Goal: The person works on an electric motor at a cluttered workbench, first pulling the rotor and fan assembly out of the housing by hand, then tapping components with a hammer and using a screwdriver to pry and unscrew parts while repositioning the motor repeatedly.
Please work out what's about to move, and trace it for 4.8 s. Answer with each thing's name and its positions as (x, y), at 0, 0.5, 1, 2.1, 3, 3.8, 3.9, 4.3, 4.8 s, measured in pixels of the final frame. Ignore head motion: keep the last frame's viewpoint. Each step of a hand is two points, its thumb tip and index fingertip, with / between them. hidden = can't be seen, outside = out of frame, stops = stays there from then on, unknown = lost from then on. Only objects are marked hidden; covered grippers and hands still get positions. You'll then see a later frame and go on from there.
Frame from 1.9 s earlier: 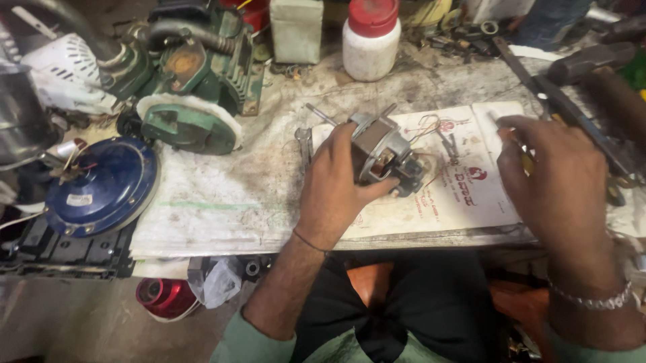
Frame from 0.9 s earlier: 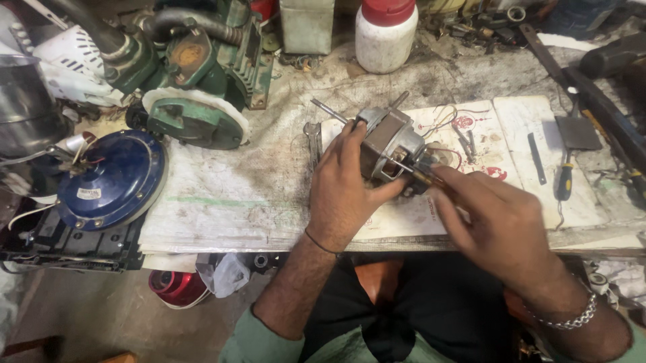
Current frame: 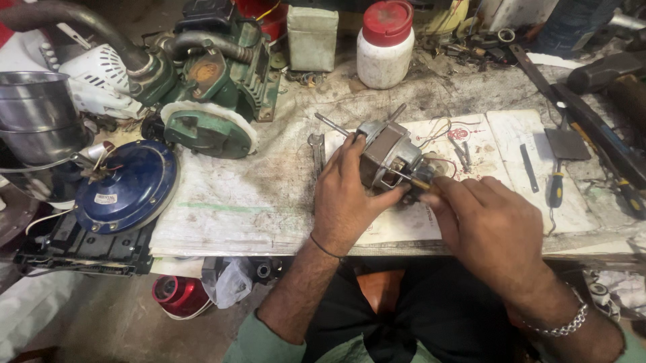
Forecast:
right hand: (428, 200)/(440, 183) (418, 208)/(432, 183) (415, 201)/(421, 191) (413, 211)/(421, 186) (419, 202)/(423, 186) (417, 210)/(416, 192) (414, 204)/(416, 183) (418, 206)/(416, 183) (421, 205)/(417, 181)

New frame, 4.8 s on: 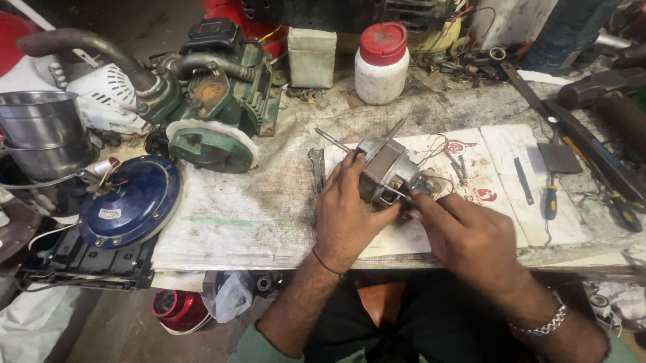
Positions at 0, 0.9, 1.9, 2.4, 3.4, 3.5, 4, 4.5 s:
amber-handled screwdriver: (409, 199) (410, 197) (417, 201) (421, 208) (416, 222) stops
left hand: (395, 204)/(359, 156) (398, 202)/(361, 156) (399, 204)/(362, 156) (400, 203)/(361, 156) (403, 219)/(364, 172) stops
right hand: (420, 217)/(416, 193) (425, 215)/(416, 191) (425, 211)/(412, 190) (413, 218)/(423, 193) (421, 229)/(405, 210) (419, 234)/(410, 207) (426, 232)/(418, 215) (419, 231)/(411, 214)

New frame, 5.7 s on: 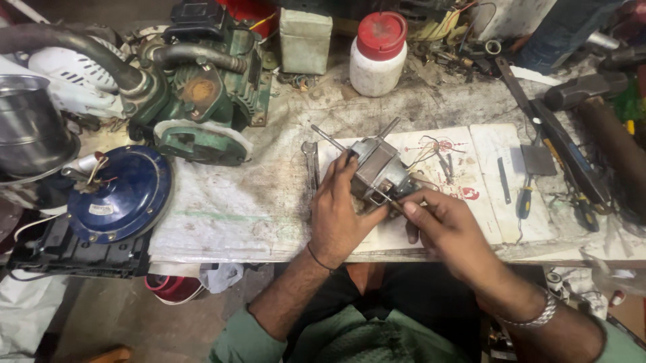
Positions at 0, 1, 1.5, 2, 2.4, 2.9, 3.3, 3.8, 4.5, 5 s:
small metal electric motor: (380, 171) (376, 174) (373, 184) (366, 190) (379, 167) (369, 179) (373, 177) stops
amber-handled screwdriver: (401, 208) (463, 198) (551, 195) (445, 182) (445, 186) (451, 176) (422, 175) (423, 176) (416, 162) (431, 185)
left hand: (385, 204)/(354, 159) (394, 216)/(351, 152) (411, 189)/(376, 134) (384, 204)/(375, 127) (393, 203)/(365, 121) (364, 210)/(376, 142) (386, 194)/(384, 150) (385, 196)/(391, 160) (385, 192)/(387, 158) (389, 187)/(396, 162)
right hand: (406, 207)/(397, 207) (453, 209)/(457, 189) (527, 189)/(543, 179) (444, 185)/(448, 180) (452, 193)/(448, 178) (439, 182)/(438, 169) (412, 176)/(412, 164) (413, 181)/(411, 164) (386, 173)/(402, 165) (430, 199)/(429, 178)

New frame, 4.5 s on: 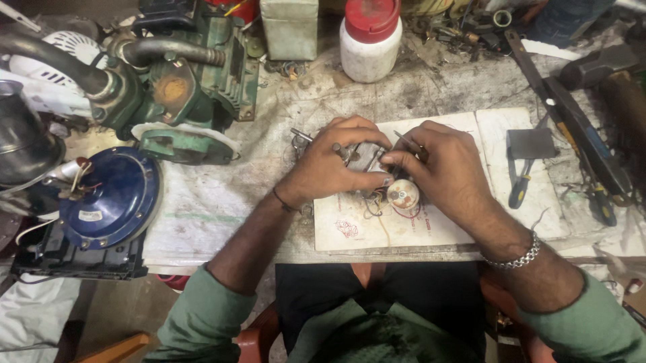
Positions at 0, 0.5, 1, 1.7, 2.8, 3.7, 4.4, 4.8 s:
amber-handled screwdriver: (417, 150) (432, 175) (432, 172) (434, 174) (421, 170) (416, 166) (416, 164) (399, 160)
left hand: (384, 183)/(386, 147) (388, 178)/(396, 150) (388, 179)/(394, 152) (386, 179)/(393, 152) (383, 183)/(391, 150) (387, 181)/(393, 150) (389, 171)/(390, 149) (386, 178)/(387, 151)
right hand: (385, 163)/(403, 154) (432, 190)/(431, 167) (429, 184)/(426, 162) (428, 185)/(429, 163) (435, 174)/(438, 170) (433, 177)/(421, 163) (427, 168)/(412, 162) (429, 185)/(411, 161)

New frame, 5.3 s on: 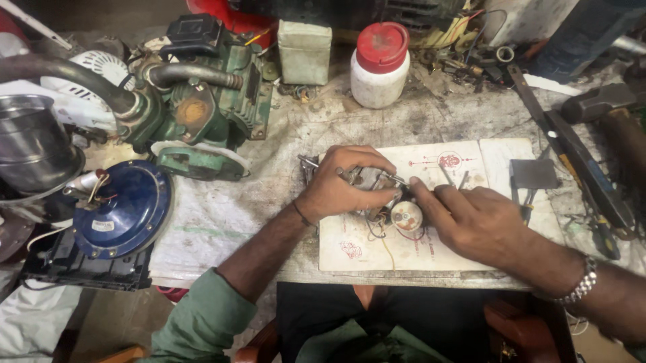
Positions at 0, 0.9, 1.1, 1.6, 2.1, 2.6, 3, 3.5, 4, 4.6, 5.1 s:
amber-handled screwdriver: (406, 183) (417, 189) (410, 186) (417, 189) (465, 187) (459, 188) stops
green-handled screwdriver: hidden hidden hidden hidden outside outside (602, 125) (547, 142) (484, 173) (475, 195) (472, 195)
left hand: (392, 196)/(391, 173) (393, 195)/(392, 171) (394, 194)/(391, 171) (396, 197)/(395, 173) (384, 197)/(387, 173) (382, 194)/(385, 171) (387, 193)/(389, 169) (388, 192)/(397, 158) (389, 190)/(397, 165) (385, 188)/(393, 169) (387, 188)/(393, 169)
right hand: (427, 205)/(420, 186) (426, 199)/(415, 189) (436, 206)/(425, 183) (433, 196)/(419, 183) (468, 198)/(475, 166) (627, 91)/outside (485, 272)/(486, 260) (561, 156)/(594, 137) (502, 182)/(550, 165) (489, 211)/(531, 199) (484, 208)/(509, 195)

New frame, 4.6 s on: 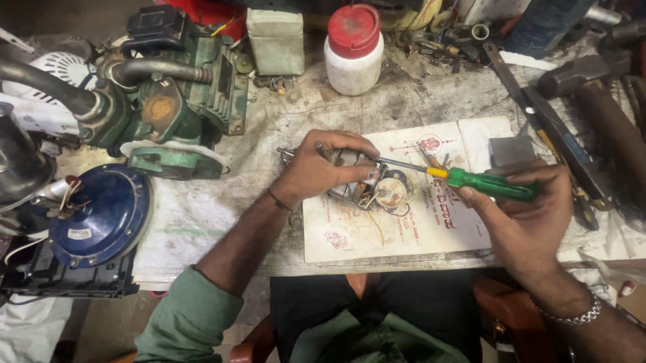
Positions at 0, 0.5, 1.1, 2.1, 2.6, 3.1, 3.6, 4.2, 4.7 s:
green-handled screwdriver: (459, 177) (456, 177) (454, 181) (448, 198) (446, 194) (446, 190) (445, 192) (446, 184) (446, 195)
right hand: (474, 192)/(514, 178) (470, 190)/(493, 175) (465, 196)/(486, 182) (460, 219)/(436, 197) (446, 214)/(448, 193) (447, 217)/(442, 192) (444, 215)/(439, 192) (450, 208)/(448, 184) (449, 207)/(449, 189)

